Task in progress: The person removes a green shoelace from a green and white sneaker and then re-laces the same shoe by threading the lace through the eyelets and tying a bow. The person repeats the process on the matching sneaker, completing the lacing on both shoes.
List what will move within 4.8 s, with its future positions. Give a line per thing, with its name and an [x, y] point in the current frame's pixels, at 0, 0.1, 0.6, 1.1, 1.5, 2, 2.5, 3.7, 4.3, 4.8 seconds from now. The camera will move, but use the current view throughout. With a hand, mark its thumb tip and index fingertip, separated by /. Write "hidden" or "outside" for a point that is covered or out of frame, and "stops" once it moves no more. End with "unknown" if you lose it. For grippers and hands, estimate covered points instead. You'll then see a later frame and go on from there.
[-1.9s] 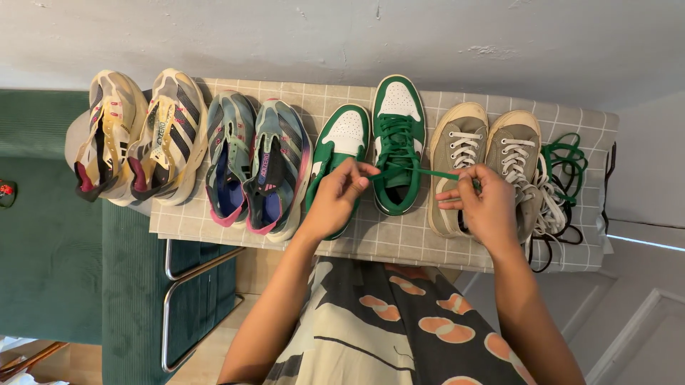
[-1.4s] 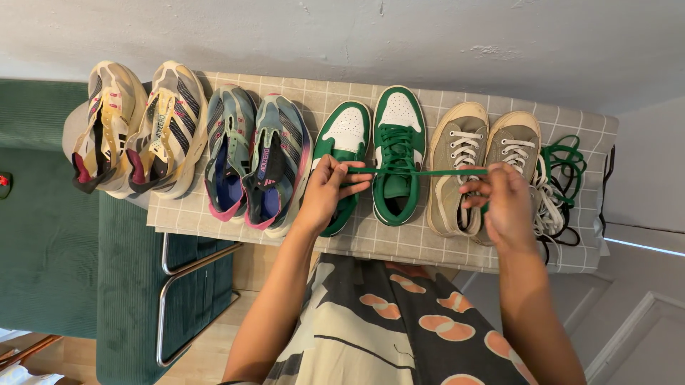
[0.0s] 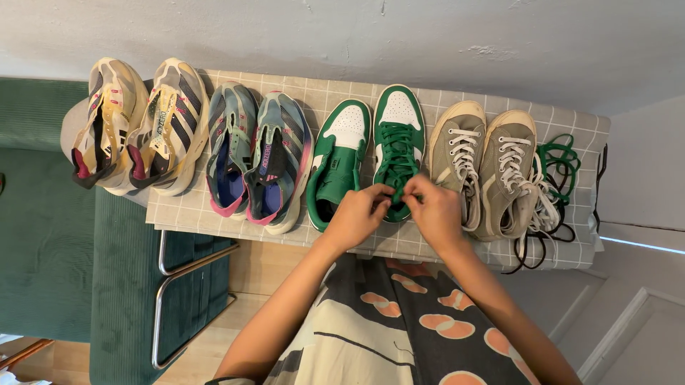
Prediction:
green shoelace: [398, 163] [399, 163] [395, 161] [397, 161] [398, 160] [400, 159] [399, 157] [397, 150] stops
left hand: [390, 202]/[393, 189] [385, 202]/[386, 188] [386, 212]/[388, 205] [390, 199]/[388, 194] [383, 194]/[376, 172] [386, 193]/[378, 164] [392, 199]/[389, 180] [391, 190]/[391, 177] [392, 185]/[385, 176] [385, 190]/[379, 156]
right hand: [404, 194]/[408, 188] [404, 199]/[401, 195] [414, 199]/[402, 198] [413, 199]/[414, 192] [409, 207]/[394, 201] [402, 205]/[406, 201] [416, 193]/[416, 184] [404, 197]/[408, 188] [406, 193]/[415, 189] [409, 190]/[414, 184]

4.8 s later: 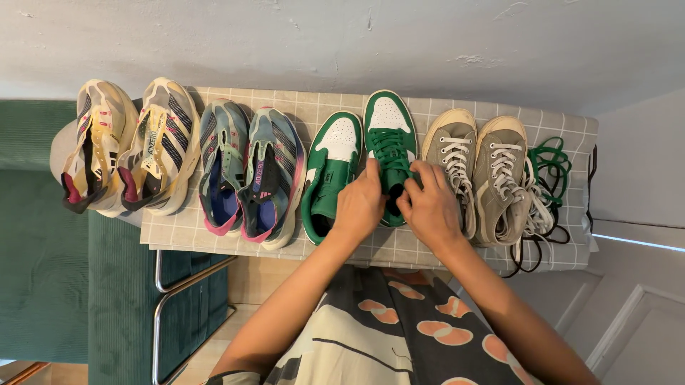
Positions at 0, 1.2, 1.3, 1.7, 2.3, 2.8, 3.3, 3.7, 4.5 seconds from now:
green and white sneaker: [391, 155] [389, 154] [390, 154] [390, 161] [420, 123] [439, 92] [446, 90] [460, 110] [457, 106]
green shoelace: [391, 156] [389, 152] [390, 152] [390, 157] [416, 143] [429, 109] [435, 113] [453, 129] [447, 130]
left hand: [381, 197]/[373, 165] [390, 187]/[397, 177] [387, 185]/[392, 178] [382, 192]/[389, 177] [401, 205]/[396, 199] [417, 158]/[425, 153] [389, 155]/[415, 157] [418, 175]/[431, 170] [385, 173]/[424, 164]
right hand: [405, 196]/[410, 190] [407, 191]/[413, 173] [406, 182]/[413, 173] [408, 189]/[415, 183] [427, 188]/[439, 176] [421, 170]/[436, 159] [431, 179]/[448, 157] [449, 171]/[453, 162] [446, 180]/[456, 178]

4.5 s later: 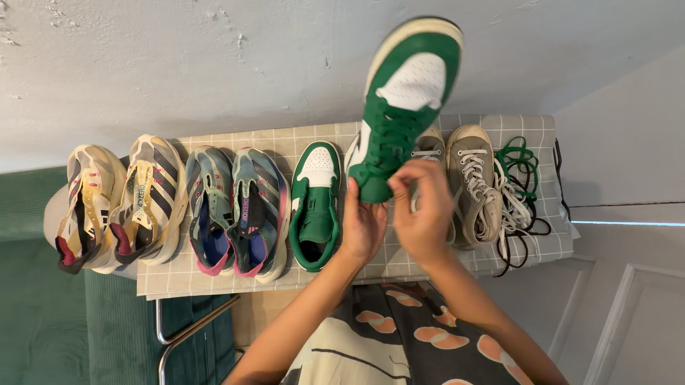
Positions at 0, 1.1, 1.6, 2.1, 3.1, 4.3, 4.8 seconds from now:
green and white sneaker: [401, 115] [405, 111] [387, 106] [381, 102] [373, 100] [364, 176] [365, 179]
green shoelace: [393, 137] [396, 132] [382, 126] [374, 129] [373, 122] [365, 170] [368, 173]
left hand: [347, 182]/[381, 170] [349, 167]/[378, 159] [350, 170]/[385, 163] [336, 170]/[369, 157] [371, 162]/[387, 154] [381, 203]/[377, 198] [386, 222]/[383, 217]
right hand: [395, 180]/[402, 177] [410, 169]/[411, 166] [394, 172]/[396, 162] [390, 180]/[396, 181] [398, 167]/[411, 160] [386, 202]/[392, 201] [392, 198]/[398, 197]

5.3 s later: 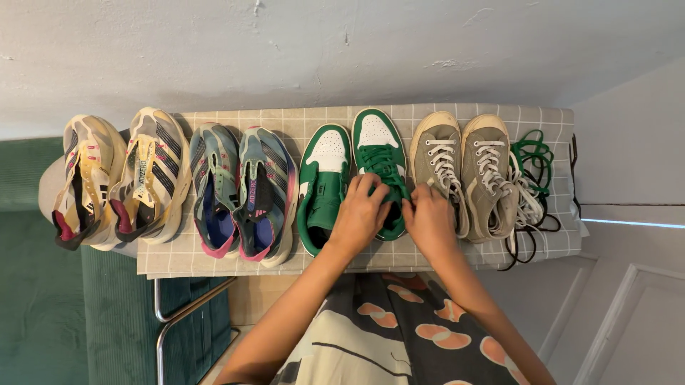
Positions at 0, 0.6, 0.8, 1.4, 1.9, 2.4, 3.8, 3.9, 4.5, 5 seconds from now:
green and white sneaker: [381, 169] [383, 174] [384, 170] [425, 108] [426, 101] [427, 93] [593, 137] [635, 153] [433, 157] [388, 183]
green shoelace: [381, 165] [383, 171] [384, 166] [422, 137] [426, 135] [425, 130] [603, 147] [648, 159] [445, 155] [388, 176]
left hand: [388, 205]/[388, 191] [376, 181]/[361, 161] [379, 185]/[365, 165] [393, 165]/[397, 124] [391, 168]/[407, 130] [389, 158]/[398, 110] [429, 197]/[424, 166] [441, 214]/[416, 161] [390, 183]/[385, 163] [380, 219]/[367, 184]
right hand: [406, 201]/[415, 197] [402, 202]/[411, 179] [404, 202]/[407, 177] [443, 187]/[455, 143] [447, 187]/[460, 143] [445, 185]/[460, 138] [608, 210]/[626, 184] [649, 228]/[667, 201] [475, 196]/[481, 178] [448, 203]/[446, 194]

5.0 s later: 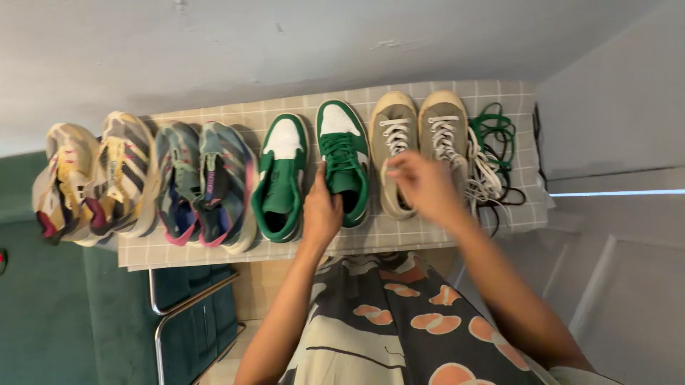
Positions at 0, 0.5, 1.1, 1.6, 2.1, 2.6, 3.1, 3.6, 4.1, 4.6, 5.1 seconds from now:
green shoelace: [493, 133] [490, 143] [591, 80] [543, 24] [399, 23] [376, 104] [379, 136] [341, 127] [388, 72] [390, 56] [351, 144]
left hand: [335, 196]/[320, 163] [465, 177]/[477, 159] [525, 149]/[517, 160] [413, 78]/[422, 97] [187, 48]/[213, 80] [318, 45]/[355, 30] [333, 110]/[356, 84] [319, 94]/[307, 78] [253, 87]/[254, 85] [214, 95]/[215, 97] [279, 106]/[279, 102]
right hand: [396, 177]/[394, 168] [488, 139]/[503, 129] [678, 38]/[672, 35] outside outside/[672, 43] unknown

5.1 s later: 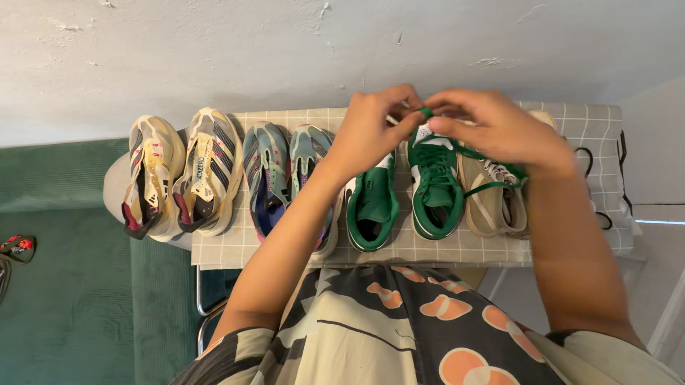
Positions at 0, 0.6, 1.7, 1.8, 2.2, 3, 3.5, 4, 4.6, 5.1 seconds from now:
green shoelace: [477, 156] [469, 153] [480, 152] [484, 153] [490, 152] [493, 148] [487, 145] [489, 141] [486, 143] [490, 148]
left hand: [415, 115]/[413, 111] [395, 144]/[386, 137] [359, 138]/[354, 136] [352, 143]/[345, 134] [371, 157]/[371, 150] [368, 152]/[365, 152] [369, 155]/[366, 154] [374, 152]/[372, 151] stops
right hand: [438, 126]/[432, 114] [422, 97]/[426, 116] [376, 152]/[374, 149] [373, 159]/[372, 157] [375, 165]/[380, 160] [378, 181]/[392, 177] [378, 182]/[387, 172] [383, 174]/[386, 159] [381, 163]/[382, 154] [382, 161]/[381, 154]

